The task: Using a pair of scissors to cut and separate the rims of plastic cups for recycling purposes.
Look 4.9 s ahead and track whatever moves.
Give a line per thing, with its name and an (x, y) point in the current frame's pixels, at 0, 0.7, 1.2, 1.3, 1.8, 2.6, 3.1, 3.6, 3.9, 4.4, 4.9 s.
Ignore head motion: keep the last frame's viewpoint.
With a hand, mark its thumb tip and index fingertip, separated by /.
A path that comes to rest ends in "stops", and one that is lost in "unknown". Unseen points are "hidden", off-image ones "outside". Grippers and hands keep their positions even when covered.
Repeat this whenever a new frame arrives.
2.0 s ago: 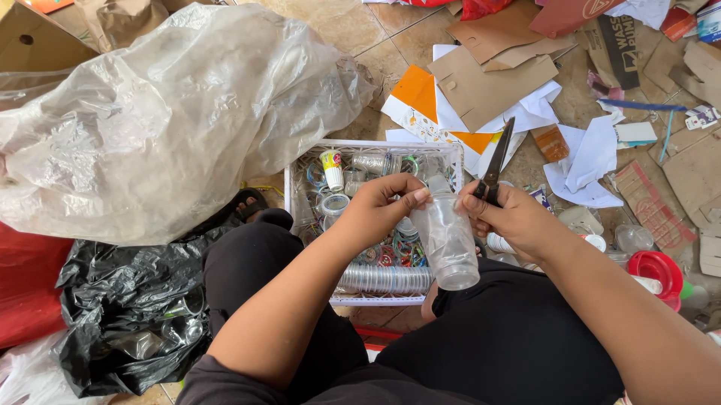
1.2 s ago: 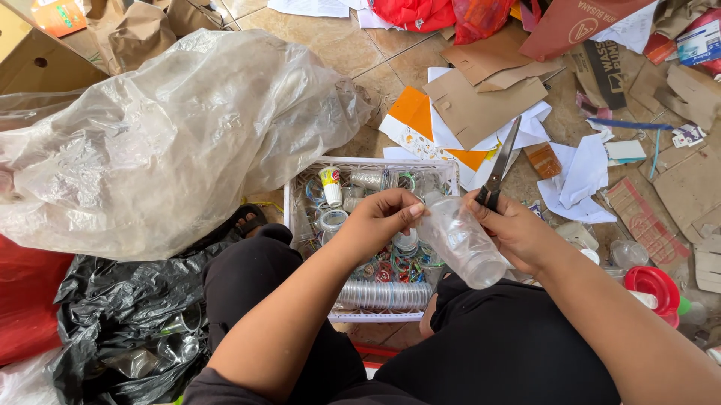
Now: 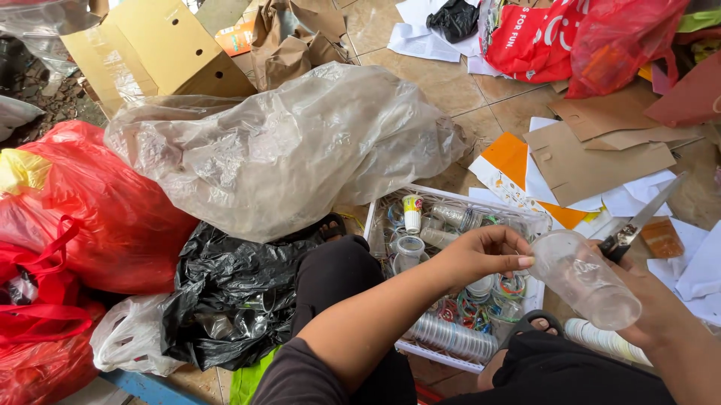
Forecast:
clear plastic cup: (585, 279) (548, 253) (554, 266) (538, 277) (540, 327) (535, 316) (541, 304) (537, 311) (536, 312) stops
black and orange handled scissors: (626, 233) (623, 236) (640, 245) (637, 245) (592, 265) (600, 262) (615, 259) (610, 262) stops
left hand: (524, 264)/(527, 256) (515, 228)/(516, 231) (518, 238)/(516, 241) (523, 249)/(519, 252) (540, 280)/(534, 289) (532, 271)/(531, 275) (532, 256)/(533, 261) (541, 273)/(542, 268) (543, 272)/(541, 272) (546, 274)/(537, 277) (548, 275)/(539, 277)
right hand: (595, 254)/(578, 250) (601, 257)/(579, 252) (608, 259)/(600, 253) (597, 266)/(590, 257) (562, 293)/(557, 293) (570, 284)/(559, 285) (578, 282)/(572, 280) (578, 283)/(570, 286) (578, 284)/(570, 286) stops

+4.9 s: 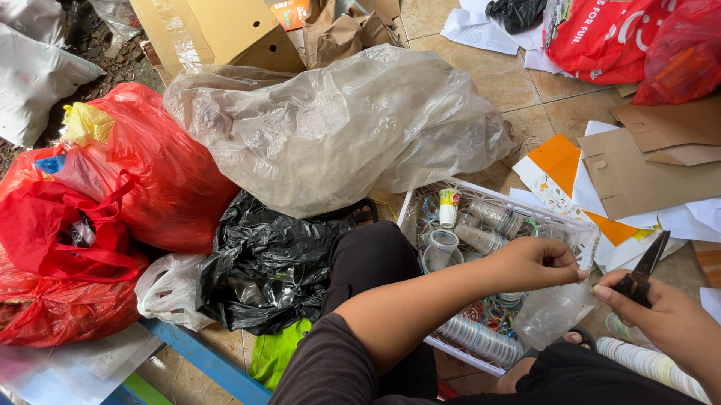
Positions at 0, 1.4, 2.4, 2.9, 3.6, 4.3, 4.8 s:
clear plastic cup: (552, 314) (571, 282) (568, 276) (564, 250) (573, 244) (579, 248) (591, 247)
black and orange handled scissors: (640, 277) (669, 272) (681, 255) (669, 270) (624, 266) (636, 269) (648, 276)
left hand: (578, 279)/(566, 280) (569, 240)/(574, 258) (576, 248)/(581, 265) (551, 214)/(587, 256) (542, 220)/(600, 258) (554, 236)/(612, 263) (554, 222)/(611, 255)
right hand: (607, 297)/(598, 297) (625, 288)/(611, 289) (662, 271)/(635, 256) (656, 318)/(637, 280) (599, 316)/(619, 298) (616, 324)/(624, 297) (624, 328)/(630, 306)

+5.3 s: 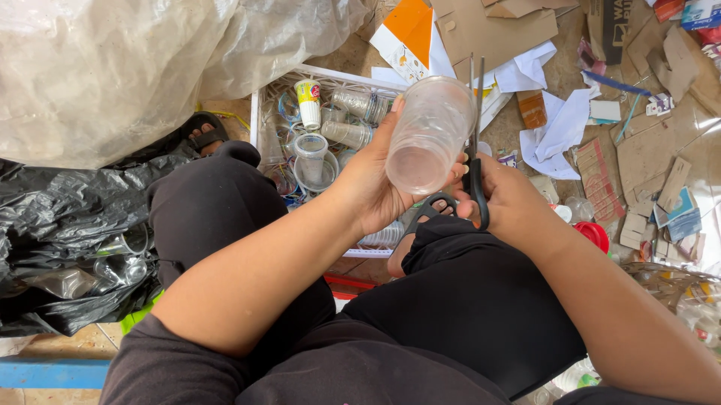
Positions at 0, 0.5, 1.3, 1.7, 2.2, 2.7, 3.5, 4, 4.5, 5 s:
clear plastic cup: (429, 135) (441, 138) (447, 142) (448, 143) (448, 146) (447, 159) (437, 180) (434, 182) (428, 194) (411, 178)
black and orange handled scissors: (473, 146) (480, 151) (487, 151) (491, 153) (495, 158) (499, 165) (493, 168) (494, 168) (490, 179) (485, 175)
left hand: (396, 94)/(442, 131) (404, 96)/(448, 131) (412, 108)/(457, 124) (415, 108)/(451, 125) (419, 108)/(453, 127) (424, 109)/(446, 141) (433, 124)/(433, 161) (431, 122)/(437, 159) (437, 141)/(427, 172) (425, 125)/(428, 128)
right hand: (455, 212)/(455, 182) (471, 221)/(461, 180) (475, 218)/(469, 182) (479, 220)/(476, 189) (479, 228)/(485, 202) (482, 242)/(498, 213) (469, 243)/(501, 192) (471, 240)/(500, 191) (472, 250)/(502, 199) (477, 232)/(512, 197)

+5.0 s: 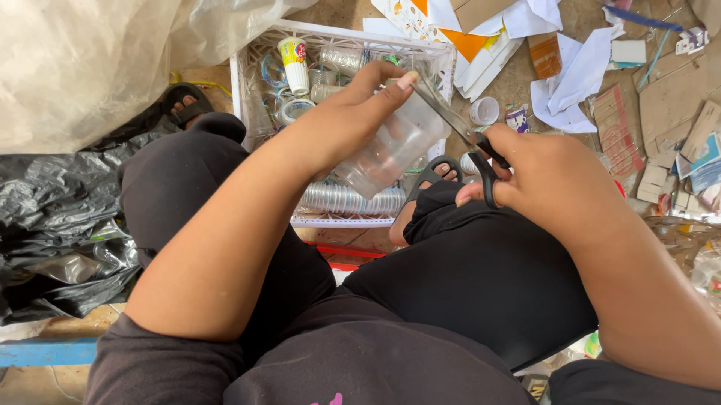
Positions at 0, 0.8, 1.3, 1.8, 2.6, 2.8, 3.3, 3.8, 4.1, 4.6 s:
clear plastic cup: (391, 144) (409, 123) (414, 120) (416, 120) (421, 117) (424, 117) (410, 120) (407, 118) (414, 112) (422, 109)
black and orange handled scissors: (471, 137) (469, 133) (468, 136) (467, 137) (462, 135) (464, 135) (475, 123) (477, 125) stops
left hand: (400, 83)/(408, 88) (421, 152)/(399, 82) (421, 155)/(401, 77) (420, 159)/(396, 77) (404, 148)/(384, 55) (412, 146)/(388, 51) (423, 130)/(401, 92) (426, 126)/(403, 90) (434, 133)/(403, 85) (442, 131)/(397, 90)
right hand: (465, 198)/(500, 159) (476, 195)/(503, 158) (471, 198)/(504, 158) (473, 193)/(507, 161) (481, 193)/(505, 154) (472, 194)/(505, 154) (493, 179)/(505, 135) (462, 184)/(505, 144) (452, 195)/(502, 145) (455, 200)/(504, 152)

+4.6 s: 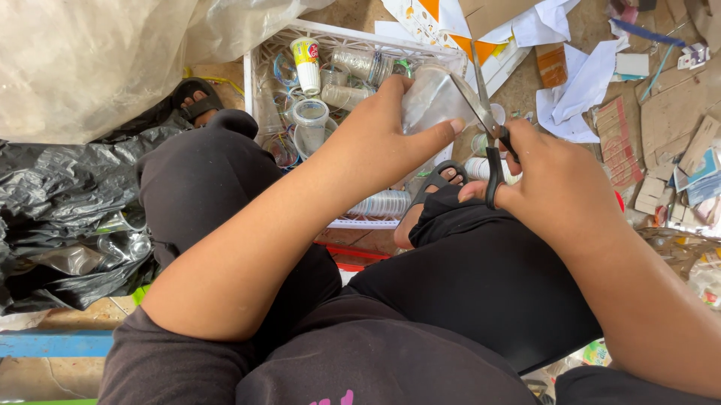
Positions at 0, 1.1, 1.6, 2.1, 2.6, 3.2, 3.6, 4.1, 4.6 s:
clear plastic cup: (430, 107) (434, 114) (435, 115) (441, 110) (445, 113) (452, 119) (458, 109) (446, 107) (428, 104)
black and orange handled scissors: (490, 124) (488, 124) (488, 127) (495, 123) (495, 123) (538, 133) (608, 66) (575, 57) (466, 136)
left hand: (450, 129)/(407, 88) (451, 139)/(411, 109) (446, 137)/(406, 100) (452, 138)/(412, 91) (455, 144)/(417, 85) (454, 153)/(435, 86) (449, 130)/(435, 64) (411, 97)/(424, 60) (369, 57)/(387, 81)
right hand: (461, 198)/(511, 152) (465, 200)/(514, 146) (468, 200)/(518, 155) (472, 193)/(525, 153) (472, 194)/(530, 157) (485, 174)/(521, 126) (518, 106)/(535, 92) (496, 95)/(497, 85) (415, 188)/(443, 135)

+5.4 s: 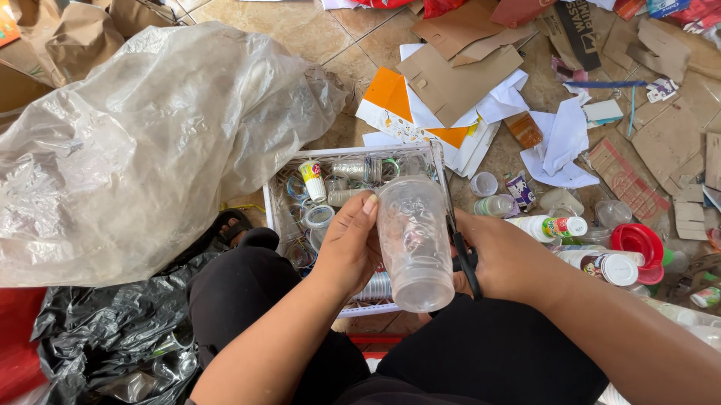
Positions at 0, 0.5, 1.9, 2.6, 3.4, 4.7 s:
clear plastic cup: (415, 244) (409, 234) (434, 253) (431, 275) (418, 271) (405, 274)
black and orange handled scissors: (455, 231) (454, 235) (470, 226) (471, 256) (467, 255) (459, 259)
left hand: (368, 203)/(378, 223) (369, 199)/(382, 211) (388, 203)/(397, 231) (396, 217)/(398, 246) (387, 208)/(392, 235) (389, 217)/(388, 242)
right hand: (432, 296)/(452, 252) (443, 307)/(456, 265) (447, 310)/(474, 270) (463, 325)/(480, 278) (477, 336)/(479, 284) (479, 333)/(474, 289)

